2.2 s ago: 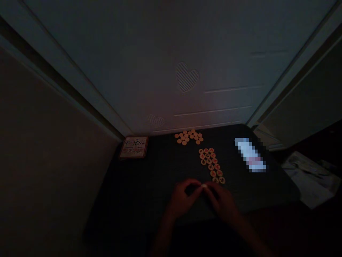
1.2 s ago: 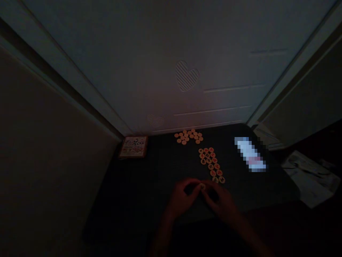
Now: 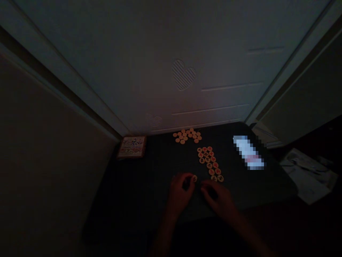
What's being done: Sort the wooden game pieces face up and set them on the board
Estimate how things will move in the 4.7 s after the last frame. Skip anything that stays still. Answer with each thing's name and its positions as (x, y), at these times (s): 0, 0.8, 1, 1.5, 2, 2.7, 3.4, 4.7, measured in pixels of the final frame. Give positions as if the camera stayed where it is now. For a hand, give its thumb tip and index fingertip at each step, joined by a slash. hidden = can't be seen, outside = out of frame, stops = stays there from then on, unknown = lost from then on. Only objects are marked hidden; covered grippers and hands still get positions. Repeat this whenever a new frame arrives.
round wooden piece, dark character: (194, 178) (197, 178) (199, 175) (204, 168) stops
round wooden piece, red character: (196, 141) (196, 141) (196, 141) (196, 141) (196, 141) (196, 141) (197, 140) (198, 174)
left hand: (193, 179)/(194, 177) (195, 184)/(198, 179) (196, 180)/(199, 176) (201, 173)/(204, 169) (200, 172)/(204, 168) (201, 172)/(205, 168) (191, 151)/(199, 141) (197, 181)/(196, 178)
right hand: (204, 190)/(202, 184) (225, 169)/(224, 164) (223, 169)/(223, 163) (223, 169)/(222, 163) (221, 170)/(221, 163) (221, 170)/(221, 163) (222, 169)/(221, 164) (212, 191)/(207, 186)

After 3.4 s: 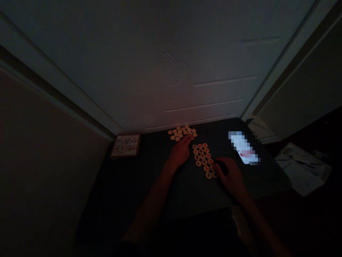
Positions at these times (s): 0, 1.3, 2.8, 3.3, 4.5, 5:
round wooden piece, red character: (192, 138) (193, 172) (199, 183) stops
left hand: (186, 148)/(194, 138) (191, 178)/(190, 176) (200, 188)/(199, 179) stops
right hand: (216, 166)/(216, 160) (206, 188)/(201, 183) (205, 191)/(197, 183) (204, 191)/(196, 184) (203, 190)/(199, 184) (203, 190)/(200, 183)

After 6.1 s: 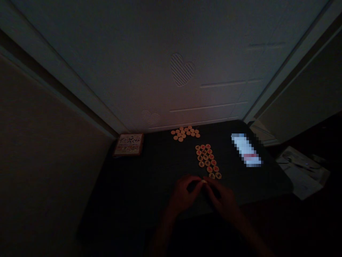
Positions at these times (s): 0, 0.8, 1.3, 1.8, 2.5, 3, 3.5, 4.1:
round wooden piece, red character: (204, 182) (204, 182) (204, 183) (204, 183) (201, 179) (201, 179) (201, 180) (202, 174)
right hand: (208, 189)/(203, 180) (207, 190)/(203, 179) (206, 190)/(203, 180) (206, 189)/(204, 181) (211, 188)/(207, 184) (213, 187)/(209, 183) (215, 185)/(212, 181) (228, 171)/(224, 167)

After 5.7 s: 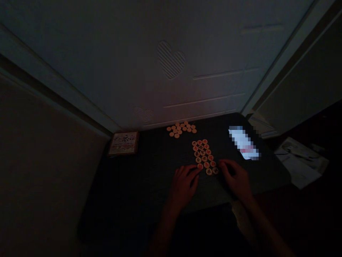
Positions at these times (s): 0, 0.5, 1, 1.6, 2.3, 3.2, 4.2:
left hand: (197, 177)/(203, 168) (197, 177)/(203, 168) (196, 177)/(202, 168) (197, 177)/(202, 169) (196, 177)/(202, 171) (197, 177)/(199, 167) (181, 149)/(184, 147)
right hand: (222, 165)/(219, 162) (221, 165)/(219, 162) (221, 166)/(218, 163) (221, 166)/(218, 163) (221, 167)/(217, 164) (221, 166)/(218, 162) (205, 132)/(194, 128)

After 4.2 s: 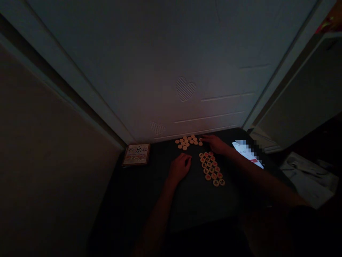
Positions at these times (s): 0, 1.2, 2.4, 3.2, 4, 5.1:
round wooden piece, dark character: (201, 139) (200, 153) (199, 157) stops
left hand: (190, 160)/(193, 158) (192, 159)/(193, 155) (199, 160)/(198, 158) (199, 162)/(198, 161) (199, 162)/(200, 159) (201, 163)/(200, 159)
right hand: (211, 145)/(201, 141) (201, 156)/(198, 151) (202, 160)/(198, 158) (203, 163)/(197, 159) (202, 163)/(199, 160) (204, 161)/(201, 158)

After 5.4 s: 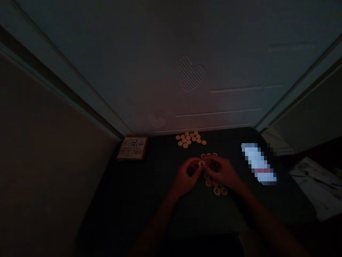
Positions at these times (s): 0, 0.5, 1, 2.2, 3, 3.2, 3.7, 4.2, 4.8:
round wooden piece, dark character: (201, 163) (201, 163) (199, 163) (201, 176) (210, 191) stops
left hand: (202, 168)/(201, 161) (201, 168)/(200, 161) (200, 167)/(198, 160) (203, 180)/(205, 176) (209, 198)/(209, 189) (209, 198)/(210, 192) (208, 196)/(211, 194) (209, 197)/(211, 194) (188, 149)/(188, 144)
right hand: (204, 168)/(202, 160) (205, 169)/(201, 160) (205, 166)/(201, 160) (223, 147)/(221, 145) stops

